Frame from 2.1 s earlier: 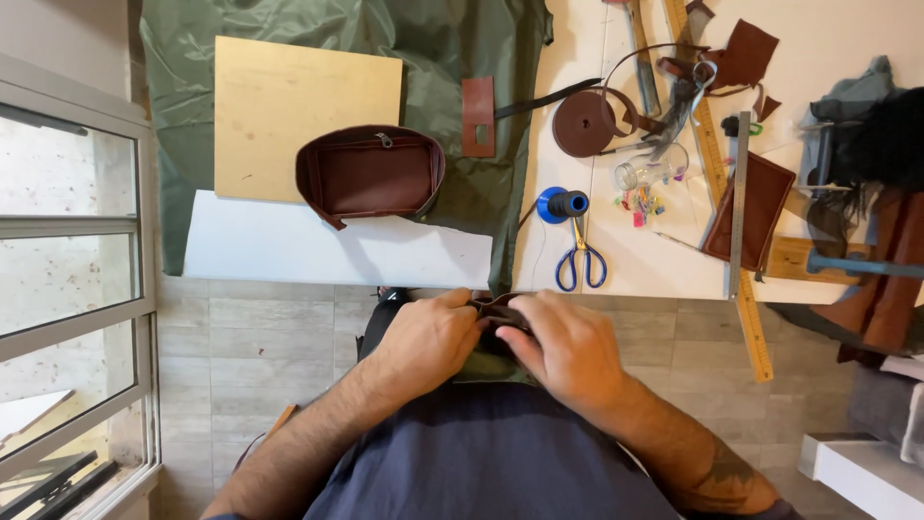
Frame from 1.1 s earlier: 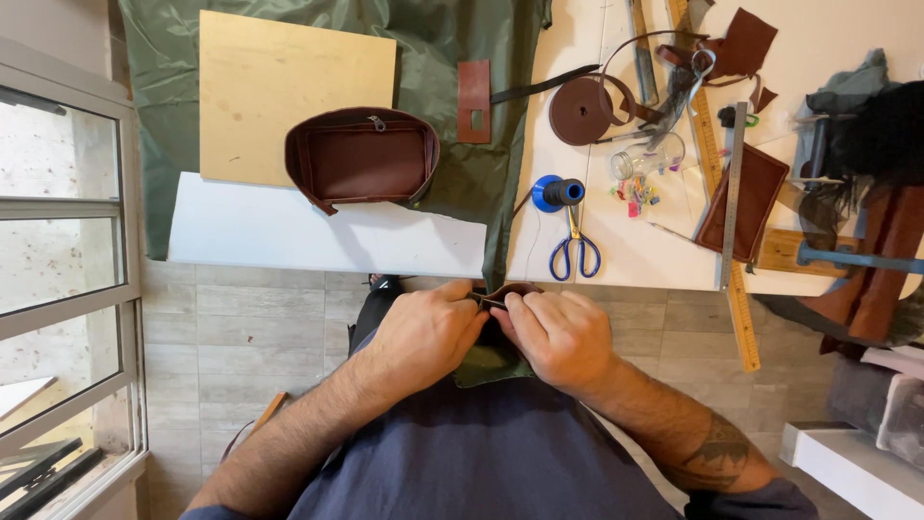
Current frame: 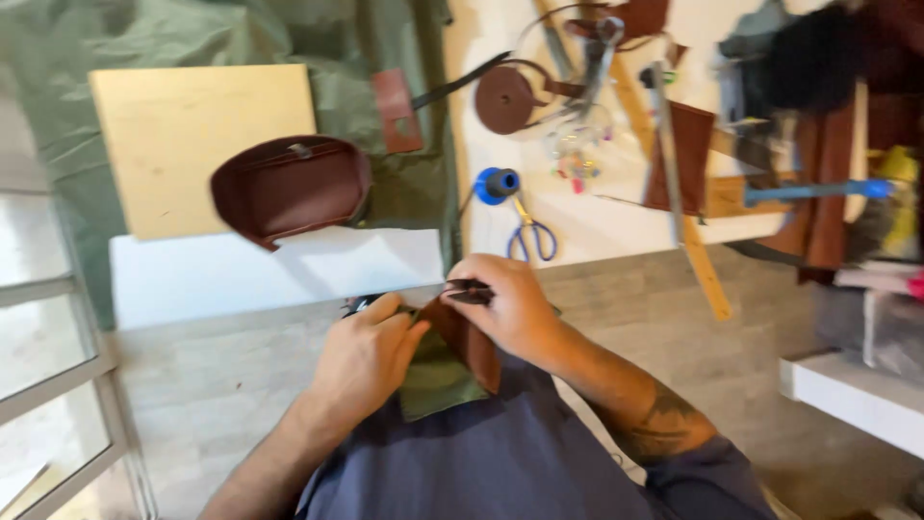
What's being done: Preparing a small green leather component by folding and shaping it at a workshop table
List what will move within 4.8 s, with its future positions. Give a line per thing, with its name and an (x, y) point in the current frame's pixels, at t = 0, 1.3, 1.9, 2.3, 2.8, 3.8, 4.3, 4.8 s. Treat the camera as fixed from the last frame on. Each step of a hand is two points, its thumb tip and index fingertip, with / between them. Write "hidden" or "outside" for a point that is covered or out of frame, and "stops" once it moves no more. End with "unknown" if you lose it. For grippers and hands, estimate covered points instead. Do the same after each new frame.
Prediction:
green fabric and brown leather piece: (445, 358) (453, 368) (445, 356) (440, 361) (439, 360) (445, 356) (444, 339) (442, 353)
black thread snips: (468, 292) (460, 315) (469, 298) (432, 312) (424, 309) (440, 299) (467, 274) (471, 293)
right hand: (441, 295)/(452, 287) (427, 322)/(449, 291) (436, 309)/(459, 284) (434, 324)/(445, 303) (423, 318)/(437, 300) (439, 307)/(453, 296) (444, 273)/(458, 278) (439, 297)/(443, 293)

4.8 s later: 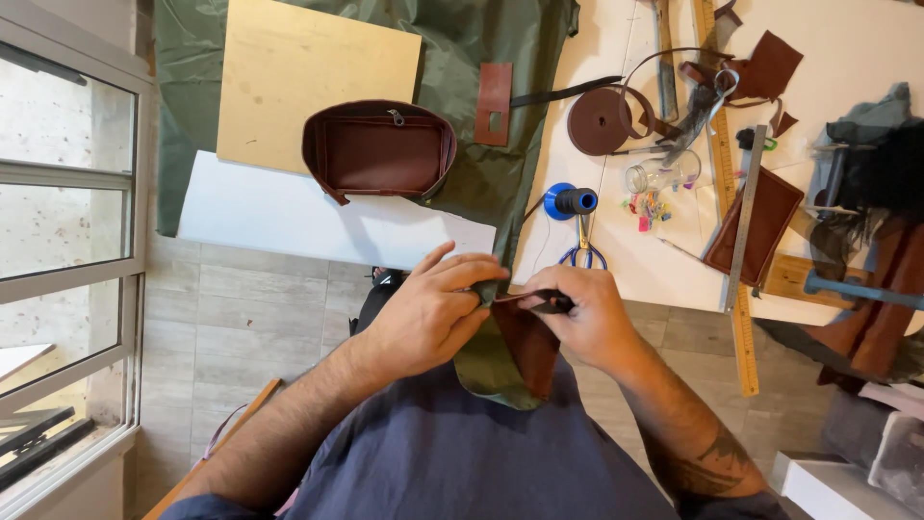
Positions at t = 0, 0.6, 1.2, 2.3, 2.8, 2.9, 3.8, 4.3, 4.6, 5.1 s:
green fabric and brown leather piece: (508, 350) (511, 352) (498, 357) (514, 352) (524, 349) (518, 337) (500, 349) (504, 350) (504, 350) (520, 334)
black thread snips: (552, 302) (559, 320) (509, 303) (528, 309) (548, 293) (552, 292) (509, 302) (515, 302) (512, 300) (553, 289)
left hand: (491, 311)/(463, 322) (493, 314)/(465, 329) (494, 312)/(469, 327) (496, 299)/(480, 293) (500, 320)/(477, 327) (496, 314)/(471, 323) stops
right hand: (519, 296)/(524, 293) (530, 332)/(530, 295) (506, 310)/(519, 300) (512, 295)/(511, 301) (520, 287)/(528, 286) (523, 278)/(536, 278) (507, 308)/(522, 296) (512, 308)/(529, 298) (512, 307)/(526, 299) (534, 275)/(535, 284)

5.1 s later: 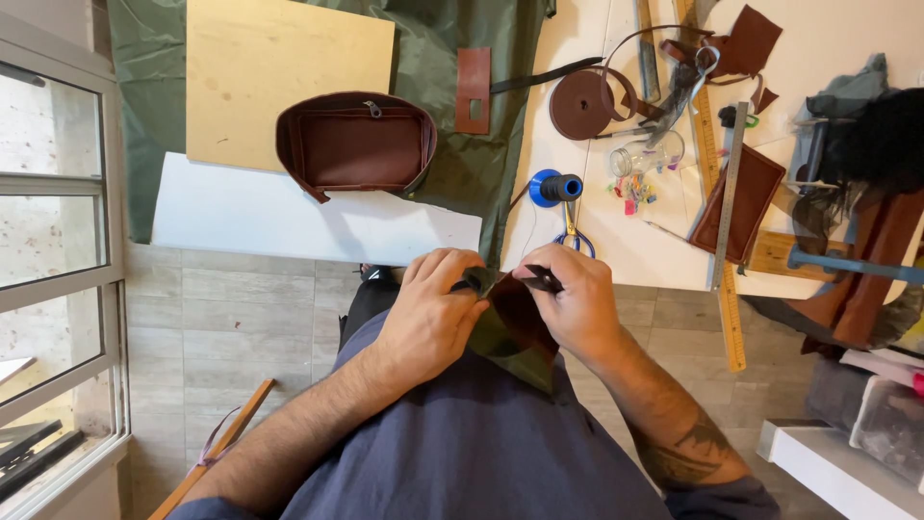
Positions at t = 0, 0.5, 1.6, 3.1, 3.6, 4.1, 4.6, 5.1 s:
green fabric and brown leather piece: (510, 326) (504, 329) (490, 339) (489, 255) (453, 252) (465, 282) (466, 273) (489, 287)
black thread snips: (541, 279) (522, 298) (492, 292) (613, 228) (559, 250) (558, 263) (561, 254) (541, 254)
left hand: (488, 300)/(462, 315) (484, 289)/(458, 301) (494, 308)/(462, 314) (440, 249)/(427, 282) (418, 237)/(428, 267) (386, 236)/(420, 227) (428, 279)/(400, 213) (472, 326)/(461, 318)
right hand: (522, 266)/(522, 275) (507, 283)/(514, 294) (499, 297)/(509, 288) (569, 215)/(593, 227) (518, 254)/(545, 258) (503, 271)/(536, 271) (517, 255)/(543, 261) (515, 253)/(529, 262)

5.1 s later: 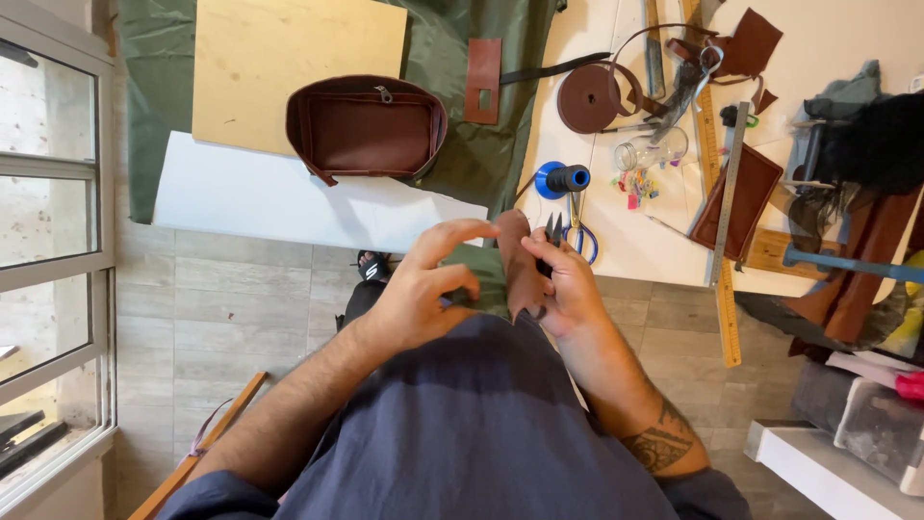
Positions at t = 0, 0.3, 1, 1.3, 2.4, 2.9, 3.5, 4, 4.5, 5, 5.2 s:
green fabric and brown leather piece: (502, 269) (461, 268) (473, 272) (482, 283) (445, 263) (431, 265) (437, 268) (442, 271) (451, 277) (473, 305) (466, 296)
black thread snips: (553, 240) (578, 241) (547, 277) (543, 251) (542, 296) (507, 313) (510, 317) (508, 320) (539, 349) (557, 339) (555, 343)
left hand: (487, 305)/(478, 295) (466, 242)/(449, 230) (463, 226)/(461, 209) (494, 248)/(494, 246) (457, 305)/(445, 327) (467, 327)/(455, 341) (472, 332)/(458, 344) (474, 336)/(461, 350) (471, 338)/(462, 353) (478, 335)/(465, 357) (480, 348)/(463, 371)
right hand: (527, 238)/(540, 248) (568, 225)/(568, 244) (502, 283)/(511, 273) (496, 258)/(497, 234) (519, 322)/(514, 284) (508, 319)/(515, 297) (511, 320)/(520, 302) (511, 326)/(522, 314) (498, 330)/(515, 334) (499, 350)/(528, 342) (535, 346)/(524, 317)

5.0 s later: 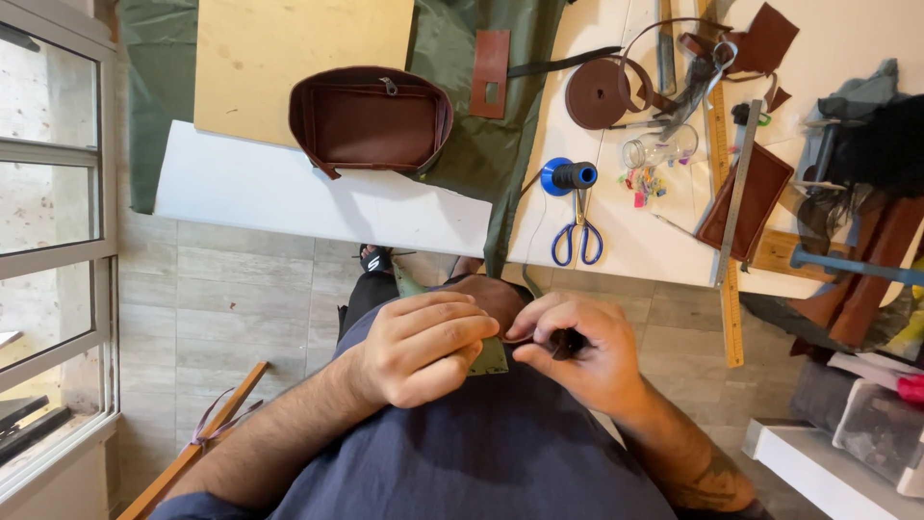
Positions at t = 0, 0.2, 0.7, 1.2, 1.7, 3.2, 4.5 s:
green fabric and brown leather piece: (479, 306) (473, 297) (467, 300) (467, 292) (491, 291) (502, 285) (501, 297)
black thread snips: (564, 342) (562, 346) (530, 349) (564, 339) (592, 326) (557, 300) (521, 295)
left hand: (484, 339)/(470, 359) (486, 352)/(468, 373) (483, 371)/(460, 383) (484, 362)/(459, 374) (492, 336)/(478, 357) (511, 309)/(467, 316) (509, 318)/(471, 322)
right hand: (504, 352)/(534, 344) (542, 350)/(531, 319) (523, 354)/(538, 340) (540, 373)/(548, 323) (533, 313)/(569, 327) (534, 307)/(550, 271) (528, 300)/(538, 282)

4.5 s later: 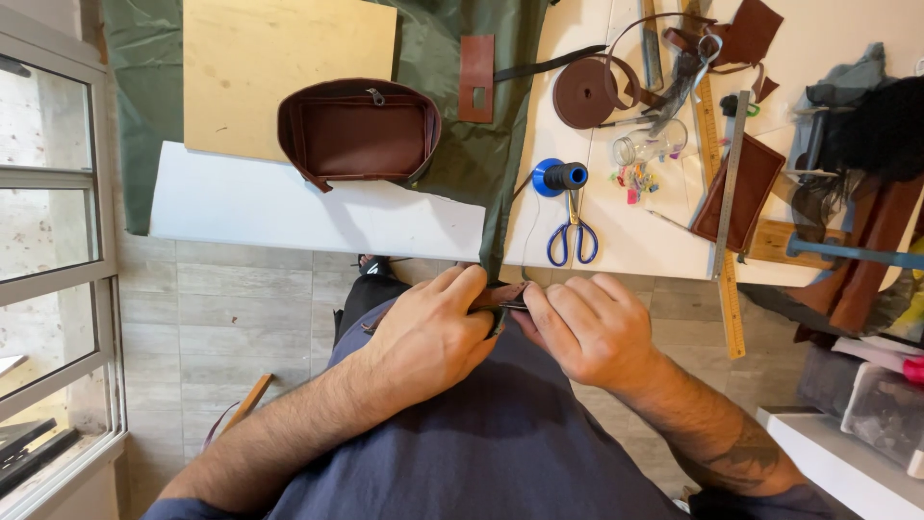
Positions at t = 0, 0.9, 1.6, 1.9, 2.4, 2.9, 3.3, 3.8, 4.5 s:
green fabric and brown leather piece: (495, 305) (509, 286) (517, 309) (517, 281) (512, 275) (513, 280) (527, 283) (529, 305) (525, 291)
black thread snips: (514, 303) (539, 287) (551, 253) (574, 252) (506, 308) (509, 309) (515, 314) (583, 294) (585, 269)
left hand: (504, 326)/(467, 331) (515, 295)/(498, 282) (506, 328)/(477, 323) (506, 321)/(474, 322) (496, 330)/(477, 316) (511, 327)/(480, 325) (520, 328)/(499, 325) (522, 340)/(498, 338) (525, 342)/(484, 348)
right hand: (521, 307)/(530, 290) (511, 278)/(526, 280) (509, 259)/(532, 259) (537, 256)/(551, 240) (498, 311)/(518, 285) (513, 314)/(519, 293) (521, 317)/(529, 302) (524, 286)/(568, 298) (539, 256)/(572, 271)

